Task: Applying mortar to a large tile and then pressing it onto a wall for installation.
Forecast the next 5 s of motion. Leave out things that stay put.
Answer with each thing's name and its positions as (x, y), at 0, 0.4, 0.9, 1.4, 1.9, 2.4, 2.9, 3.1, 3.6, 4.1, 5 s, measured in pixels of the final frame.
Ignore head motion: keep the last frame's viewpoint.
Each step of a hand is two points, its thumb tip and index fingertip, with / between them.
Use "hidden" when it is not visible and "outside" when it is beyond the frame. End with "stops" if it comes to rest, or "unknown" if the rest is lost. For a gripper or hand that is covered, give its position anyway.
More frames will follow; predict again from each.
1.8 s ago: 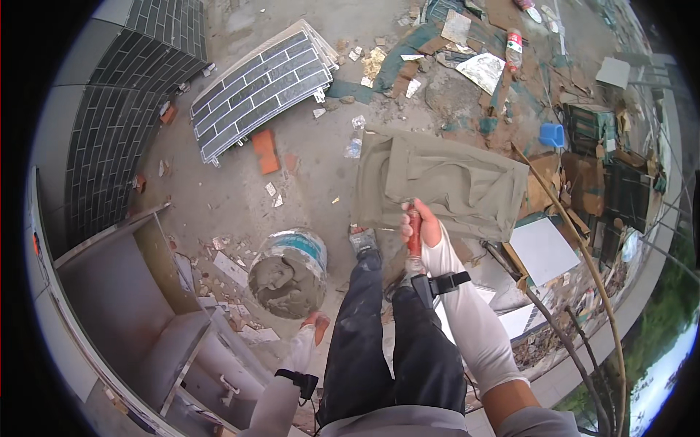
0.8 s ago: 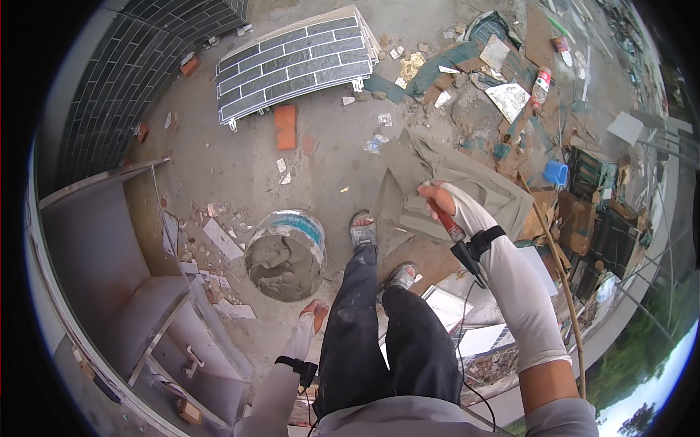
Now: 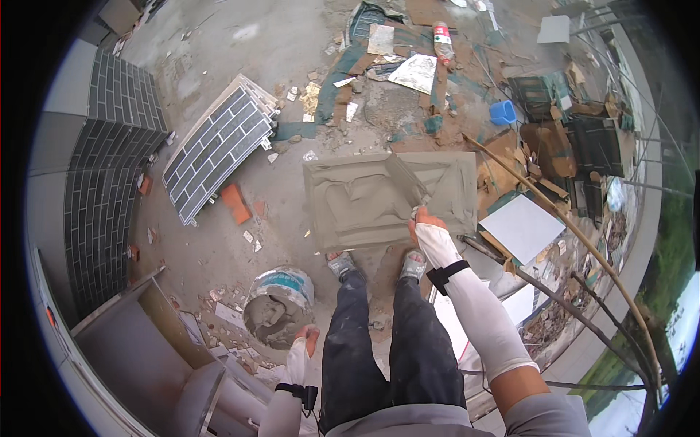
steel trowel with red handle: (411, 188) (477, 185) (471, 189) (473, 204) (470, 248) (466, 251) (433, 270) (408, 271) (351, 262) (315, 280) (280, 338)
left hand: (317, 333)/(315, 328) (342, 323)/(338, 320) (402, 302)/(391, 299) (413, 312)/(402, 310) (406, 317)/(397, 315) (347, 349)/(342, 344) (342, 394)/(339, 391) (348, 383)/(344, 379) (353, 380)/(346, 374) (322, 385)/(319, 379) (327, 394)/(326, 390)
right hand: (412, 223)/(422, 216) (477, 215)/(485, 208) (487, 209)/(482, 208) (488, 216)/(486, 224) (485, 262)/(484, 273) (473, 269)/(469, 277) (437, 287)/(433, 295) (421, 287)/(420, 290) (365, 278)/(370, 270) (324, 290)/(336, 283) (304, 347)/(303, 339)

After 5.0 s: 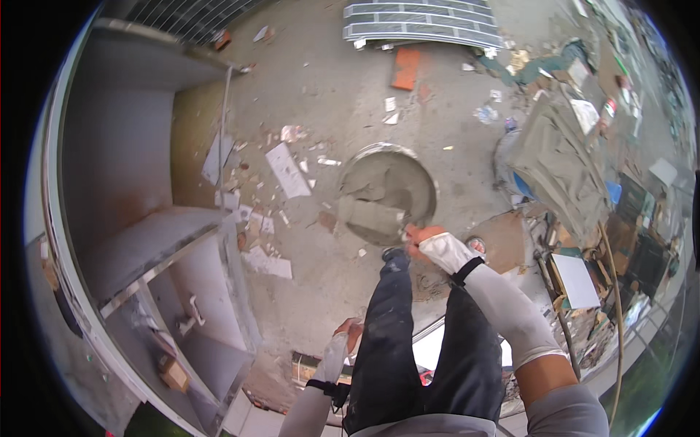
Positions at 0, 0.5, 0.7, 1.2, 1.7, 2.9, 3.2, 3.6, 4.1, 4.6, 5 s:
steel trowel with red handle: (383, 222) (561, 205) (560, 197) (556, 183) (507, 215) (543, 213) (591, 233) (578, 200) (577, 222) (401, 207) (365, 223)
left hand: (360, 327)/(358, 321) (373, 305)/(368, 298) (407, 306)/(400, 298) (428, 290)/(423, 282) (361, 321)/(358, 315) (362, 301)/(360, 297) (428, 285)/(423, 278) (442, 277)/(436, 270) (393, 298)/(390, 292) (347, 333)/(348, 330) (355, 346)/(353, 342)
right hand: (411, 249)/(414, 240) (547, 241)/(553, 236) (556, 226)/(560, 222) (552, 201)/(550, 206) (506, 251)/(505, 257) (540, 267)/(546, 259) (579, 258)/(584, 257) (574, 215)/(566, 219) (574, 233)/(568, 242) (406, 230)/(409, 227) (403, 251)/(403, 238)

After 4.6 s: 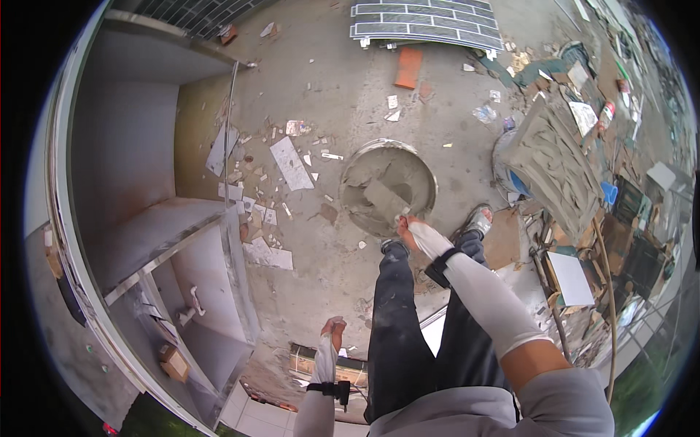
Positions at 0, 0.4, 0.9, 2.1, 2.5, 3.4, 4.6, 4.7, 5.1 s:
steel trowel with red handle: (390, 205) (356, 219) (585, 238) (529, 191) (384, 253) (462, 253) stops
large light grey rectangular tile: (555, 169) (555, 169) (555, 169) (555, 169) (555, 169) (555, 169) (549, 196) (553, 192) (552, 185)
left hand: (338, 327)/(339, 324) (346, 340)/(344, 336) (370, 295)/(368, 289) (344, 311)/(341, 304) (305, 344)/(306, 341) (452, 140)/(437, 142) (513, 160)/(497, 161) (518, 151)/(502, 147) (550, 156)/(524, 133)
right hand: (396, 227)/(399, 224) (392, 246)/(392, 234) (554, 272)/(558, 267) (525, 205)/(511, 212) (400, 275)/(402, 271) (561, 244)/(553, 245) (615, 243)/(596, 237) (617, 241)/(601, 232) (615, 238)/(604, 226)

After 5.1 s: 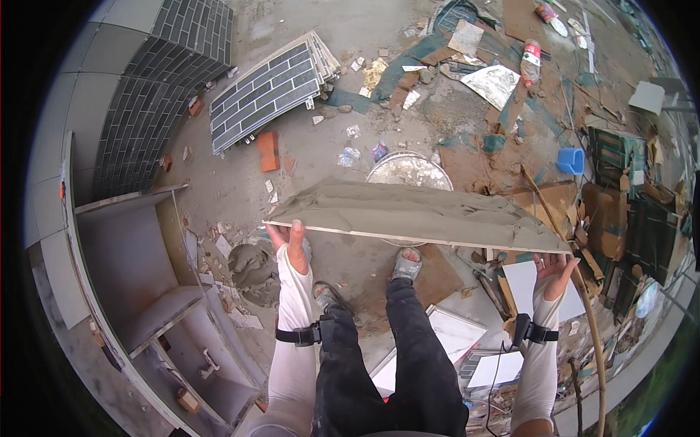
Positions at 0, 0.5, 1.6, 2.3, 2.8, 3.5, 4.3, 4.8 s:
large light grey rectangular tile: (416, 216) (408, 213) (224, 385) (162, 418) (140, 417) (106, 409) (101, 377) (101, 350)
left hand: (294, 223)/(273, 207) (312, 226)/(289, 205) (192, 433)/(179, 410) outside outside outside (115, 408)/(129, 420) (108, 387)/(122, 398)
right hand: (573, 257)/(556, 237) (424, 198)/(413, 196) (110, 281)/(109, 274) (94, 346)/(93, 340) (94, 362)/(92, 354) (75, 370)/(81, 356) (71, 334)/(79, 318) (71, 312)/(79, 295)

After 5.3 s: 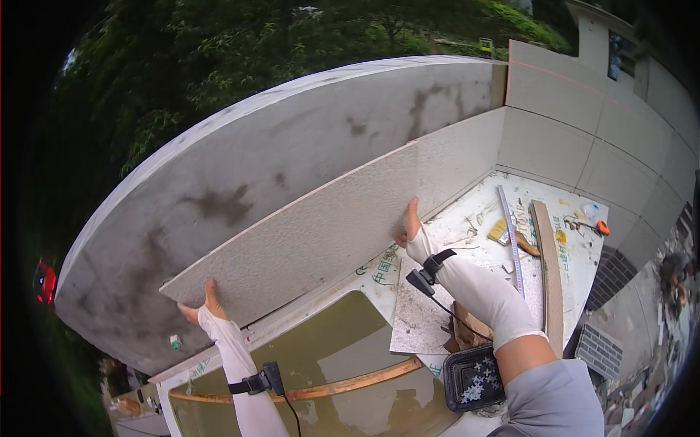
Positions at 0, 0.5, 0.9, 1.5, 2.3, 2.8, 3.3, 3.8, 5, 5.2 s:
large light grey rectangular tile: (312, 235) (307, 232) (308, 226) (306, 233) (300, 246) (308, 242) (311, 245) (307, 240) (307, 239) (300, 245)
left hand: (211, 280)/(179, 300) (204, 279)/(172, 301) (214, 274)/(183, 295) (210, 278)/(179, 299) (220, 270)/(185, 297) (221, 273)/(185, 300) (241, 276)/(195, 281) (256, 292)/(218, 268) (277, 280)/(236, 252) (272, 287)/(230, 262)
right hand: (415, 199)/(406, 216) (396, 206)/(399, 226) (394, 202)/(400, 223) (396, 202)/(392, 218) (404, 199)/(406, 213) (378, 201)/(396, 206) (357, 215)/(398, 187) (357, 233)/(372, 183) (373, 221)/(390, 172) (366, 226)/(380, 177)

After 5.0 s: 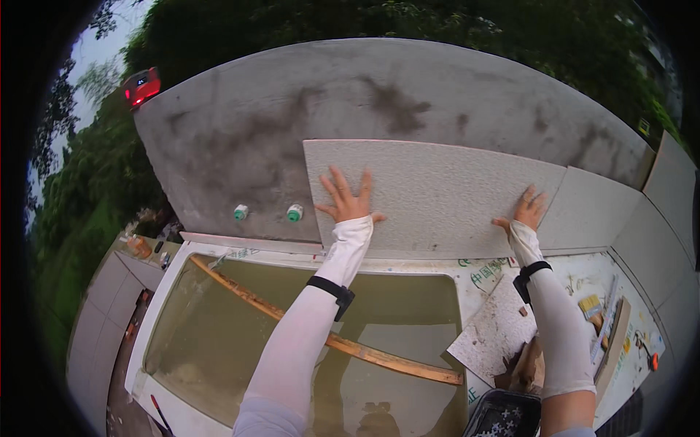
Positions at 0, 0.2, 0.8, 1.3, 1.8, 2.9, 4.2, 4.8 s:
left hand: (383, 220)/(366, 169) (374, 224)/(356, 172) (364, 217)/(352, 168) unknown
right hand: (496, 223)/(534, 186) (489, 223)/(525, 185) (482, 222)/(520, 181) unknown

